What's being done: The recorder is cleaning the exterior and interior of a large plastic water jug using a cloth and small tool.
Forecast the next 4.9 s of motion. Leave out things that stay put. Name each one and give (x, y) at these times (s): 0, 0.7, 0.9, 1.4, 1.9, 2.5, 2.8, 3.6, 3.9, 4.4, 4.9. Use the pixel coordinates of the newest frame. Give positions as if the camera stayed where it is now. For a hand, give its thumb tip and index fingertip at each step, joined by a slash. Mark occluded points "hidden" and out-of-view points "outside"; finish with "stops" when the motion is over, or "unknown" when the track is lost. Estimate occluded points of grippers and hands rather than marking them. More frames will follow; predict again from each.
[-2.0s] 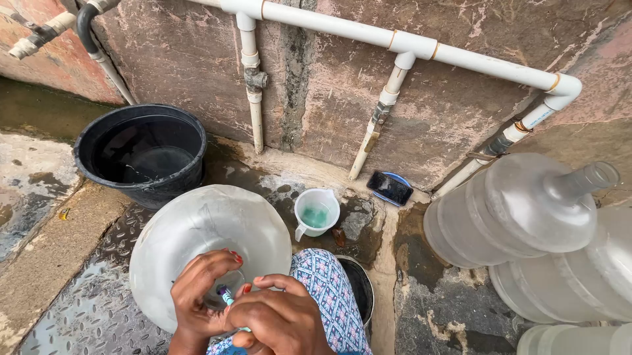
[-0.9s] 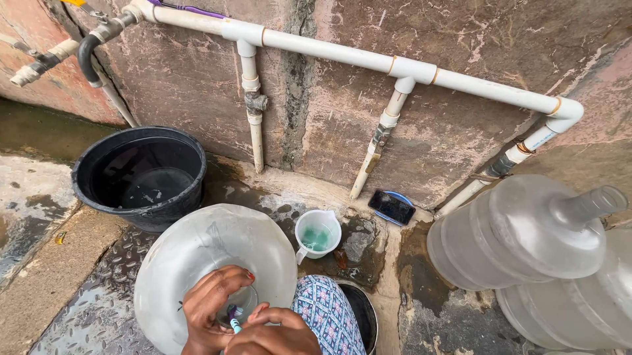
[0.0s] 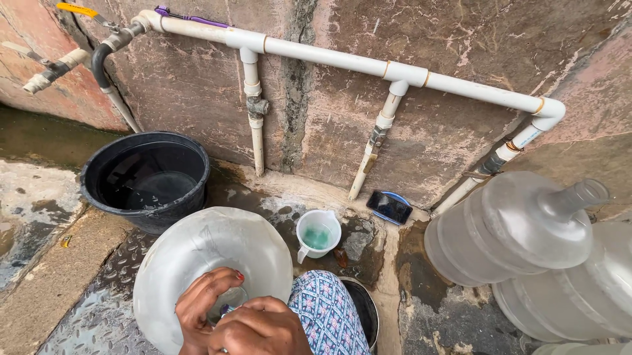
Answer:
teal and purple toothbrush: (225, 318) (219, 331) (213, 330) (213, 329) (227, 324) (238, 327) (236, 327) (232, 326) (231, 326) (232, 328) (235, 331)
left hand: (242, 308)/(235, 279) (244, 310)/(233, 292) (236, 303)/(224, 289) (206, 329)/(208, 289) (251, 335)/(244, 290) (252, 316)/(239, 295) (252, 321)/(243, 299) (228, 314)/(243, 294) (255, 322)/(241, 293) (224, 343)/(245, 290) (249, 288)/(249, 282)
right hand: (209, 338)/(226, 343) (233, 342)/(232, 345) (210, 343)/(216, 340) (201, 340)/(210, 333) (235, 326)/(229, 325) (241, 333)/(243, 333) (205, 347)/(230, 347) (220, 340)/(237, 343) (227, 345)/(244, 349) (220, 341)/(234, 345) (227, 354)/outside

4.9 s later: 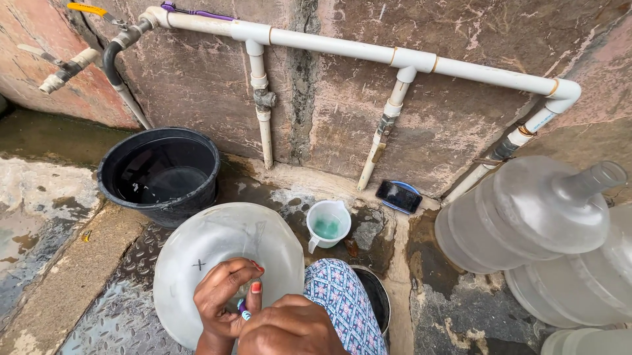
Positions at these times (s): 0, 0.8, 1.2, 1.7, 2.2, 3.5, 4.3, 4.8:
teal and purple toothbrush: (246, 316) (219, 325) (218, 325) (224, 345) (237, 323) (227, 321) stops
left hand: (258, 276)/(258, 270) (217, 322)/(252, 273) (219, 320)/(253, 273) (261, 286)/(255, 273) (260, 288)/(256, 277) (226, 324)/(254, 273) stops
right hand: (240, 337)/(254, 347) (220, 325)/(220, 318) (209, 329)/(220, 318) (213, 332)/(232, 337) (228, 343)/(235, 347) (216, 326)/(229, 321) stops

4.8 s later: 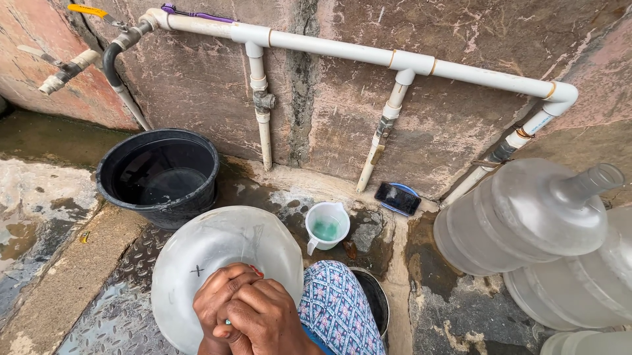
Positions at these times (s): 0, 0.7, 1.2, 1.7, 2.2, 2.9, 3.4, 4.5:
teal and purple toothbrush: (228, 321) (228, 322) (228, 322) (227, 322) (228, 320) (238, 340) (238, 321) (241, 319)
left hand: (226, 325)/(259, 279) (228, 326)/(257, 275) (224, 325)/(258, 276) (223, 328)/(257, 275) (224, 325)/(259, 275) (264, 303)/(260, 274) (252, 301)/(261, 281) (247, 320)/(263, 276)
right hand: (217, 327)/(230, 320) (216, 325)/(229, 319) (217, 327)/(231, 319) (218, 325)/(231, 321) (217, 323)/(232, 319) (224, 339)/(241, 337) (223, 329)/(240, 322) (233, 328)/(246, 324)

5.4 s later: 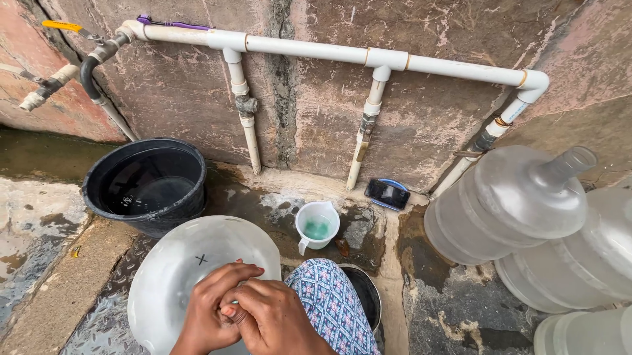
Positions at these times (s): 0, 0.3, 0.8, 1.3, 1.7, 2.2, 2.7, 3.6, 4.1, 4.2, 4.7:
large translucent water jug marked with an X: (204, 286) (189, 291) (197, 287) (190, 285) (195, 289) (198, 289) (196, 288) (194, 287) (201, 289) (201, 289) (195, 290)
teal and purple toothbrush: (234, 303) (223, 327) (220, 323) (218, 318) (208, 328) (217, 325) (217, 322) (228, 311) (234, 326) (252, 327) (232, 322)
left hand: (260, 299)/(257, 273) (242, 314)/(228, 290) (216, 319)/(236, 294) (237, 314)/(231, 285) (217, 329)/(238, 291) (245, 321)/(242, 294) (228, 329)/(238, 290) (249, 322)/(239, 290) (250, 327)/(249, 295) (251, 321)/(248, 294) (241, 319)/(238, 293)
right hand: (225, 309)/(231, 307) (231, 338)/(234, 332) (201, 337)/(217, 325) (204, 344)/(219, 335) (212, 336)/(214, 327) (214, 328)/(219, 326) (216, 325)/(220, 322) (228, 317)/(233, 318) (243, 337)/(246, 335) (272, 324)/(265, 326) (235, 333)/(238, 323)

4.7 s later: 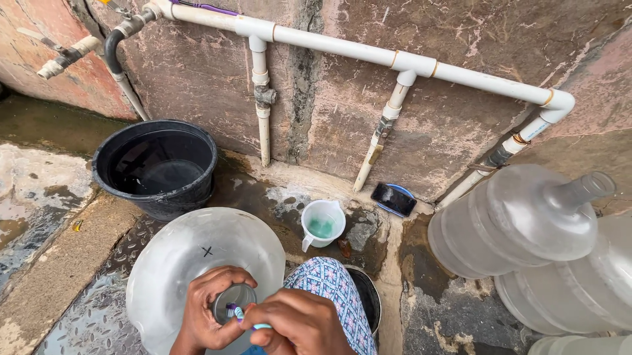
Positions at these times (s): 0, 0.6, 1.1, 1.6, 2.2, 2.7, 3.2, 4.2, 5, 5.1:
large translucent water jug marked with an X: (205, 280) (207, 280) (208, 280) (215, 272) (226, 271) stops
teal and purple toothbrush: (246, 319) (234, 314) (237, 297) (240, 281) (234, 295) (246, 290) (241, 309) (253, 321) (250, 313) (250, 310)
left hand: (251, 314)/(248, 287) (250, 318)/(248, 285) (246, 323)/(253, 288) (263, 279)/(248, 244) (246, 307)/(250, 266) (270, 281)/(260, 268) (247, 311)/(255, 267) (270, 287)/(253, 268) stops
right hand: (249, 330)/(251, 320) (226, 324)/(234, 317) (223, 328)/(234, 324) (236, 285)/(237, 285) (228, 298)/(228, 288) (241, 290)/(242, 288) (237, 315)/(243, 314) (246, 347)/(261, 348) (250, 341)/(255, 332) (256, 334)/(254, 329)

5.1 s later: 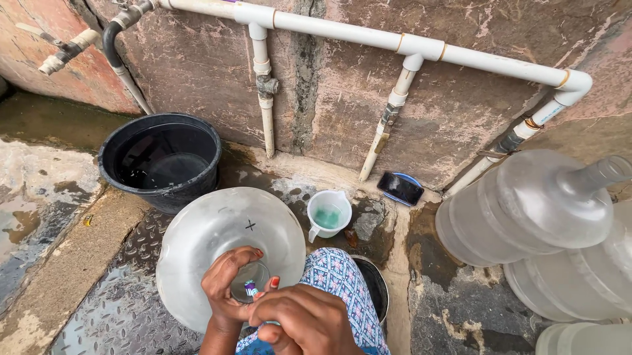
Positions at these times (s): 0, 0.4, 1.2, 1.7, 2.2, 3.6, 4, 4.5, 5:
large translucent water jug marked with an X: (230, 258) (235, 256) (221, 256) (218, 258) (216, 259) (216, 260) (219, 257) (225, 257) (233, 268)
teal and purple toothbrush: (257, 298) (252, 284) (242, 292) (230, 294) (239, 306) hidden hidden hidden hidden
left hand: (278, 277)/(257, 258) (274, 284)/(270, 259) (266, 266)/(250, 260) (254, 267)/(245, 263) (250, 269)/(240, 265) (215, 319)/(235, 262) (221, 273)/(235, 263) (209, 297)/(232, 249) (276, 281)/(265, 261)
right hand: (262, 321)/(261, 317) (245, 286)/(246, 286) (235, 299)/(238, 294) (220, 324)/(231, 319) (241, 342)/(250, 340) (213, 322)/(232, 323) (192, 337)/(216, 335) (207, 304)/(220, 303) (241, 286)/(244, 297)

